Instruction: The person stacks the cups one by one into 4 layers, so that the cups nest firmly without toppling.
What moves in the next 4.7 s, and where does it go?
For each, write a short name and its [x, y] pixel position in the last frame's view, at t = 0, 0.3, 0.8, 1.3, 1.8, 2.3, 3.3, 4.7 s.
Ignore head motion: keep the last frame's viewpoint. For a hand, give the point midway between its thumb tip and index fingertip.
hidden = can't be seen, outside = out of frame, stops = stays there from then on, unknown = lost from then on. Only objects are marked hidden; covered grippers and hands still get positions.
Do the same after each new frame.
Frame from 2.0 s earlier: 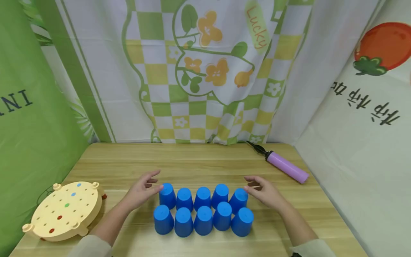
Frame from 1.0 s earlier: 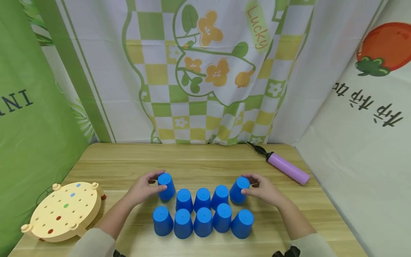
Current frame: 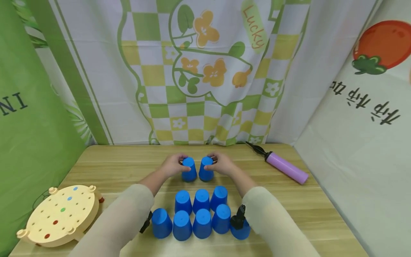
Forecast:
blue plastic cup: [183, 201] [183, 201] [183, 201] [183, 201] [183, 200] [177, 188] [173, 173] [173, 173]
blue plastic cup: [219, 196] [219, 196] [219, 196] [219, 196] [219, 197] [219, 197] [219, 196] [225, 177]
left hand: [192, 161] [194, 164] [189, 162] [183, 183] [187, 193] [179, 178] [175, 164] [166, 191]
right hand: [208, 161] [208, 165] [215, 162] [223, 180] [222, 189] [222, 190] [222, 190] [230, 170]

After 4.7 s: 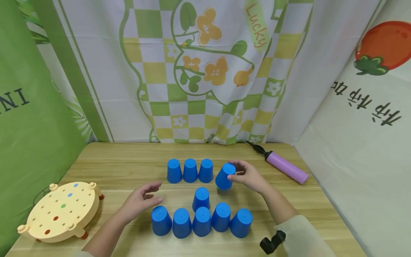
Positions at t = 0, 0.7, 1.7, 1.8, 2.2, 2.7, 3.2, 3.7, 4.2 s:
blue plastic cup: [161, 221] [161, 221] [161, 220] [162, 220] [162, 220] [161, 219] [163, 183] [174, 157] [181, 154]
blue plastic cup: [241, 223] [241, 223] [241, 223] [241, 223] [241, 222] [241, 222] [240, 187] [226, 161] [218, 155]
left hand: [166, 189] [165, 205] [166, 208] [166, 208] [164, 210] [164, 209] [166, 173] [177, 148] [184, 144]
right hand: [231, 169] [226, 163] [242, 180] [244, 187] [248, 215] [247, 213] [246, 179] [232, 153] [223, 147]

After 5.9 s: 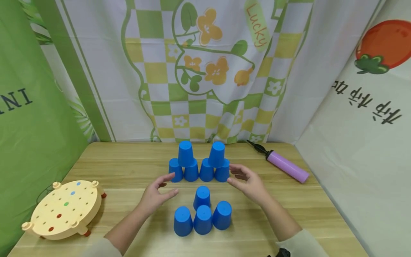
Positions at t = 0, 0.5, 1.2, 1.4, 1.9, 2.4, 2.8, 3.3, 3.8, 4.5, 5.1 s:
blue plastic cup: [222, 215] [222, 215] [224, 203] [226, 183] [213, 143] [202, 143] [202, 150] [201, 152] stops
left hand: [181, 181] [188, 207] stops
right hand: [231, 172] [223, 201] [228, 193] [230, 174] [218, 135] [205, 134] [204, 143] [202, 144] [202, 143] [216, 173] [205, 209]

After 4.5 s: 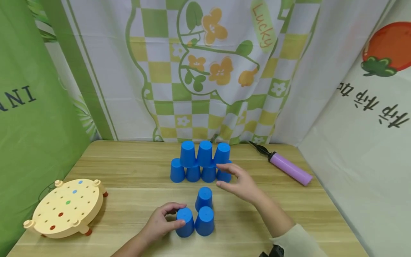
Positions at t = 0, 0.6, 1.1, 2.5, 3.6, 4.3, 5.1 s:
blue plastic cup: [185, 222] [185, 222] [185, 222] [193, 138] [198, 135] stops
blue plastic cup: [205, 221] [205, 221] [205, 221] [223, 140] [217, 136] stops
left hand: [190, 211] [189, 211] [189, 212] [196, 128] [201, 124] [180, 146] [180, 159]
right hand: [219, 174] [207, 210] [206, 212] [227, 131] [221, 125] [229, 141] [209, 186]

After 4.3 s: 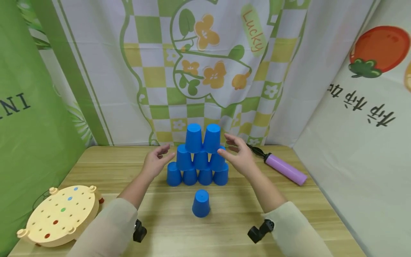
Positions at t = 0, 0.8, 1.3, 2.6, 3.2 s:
blue plastic cup: [201, 203] [201, 203] [200, 202] [206, 119] [205, 115]
left hand: [176, 149] [176, 162] stops
right hand: [224, 143] [205, 188] [204, 193] [212, 109] [209, 103]

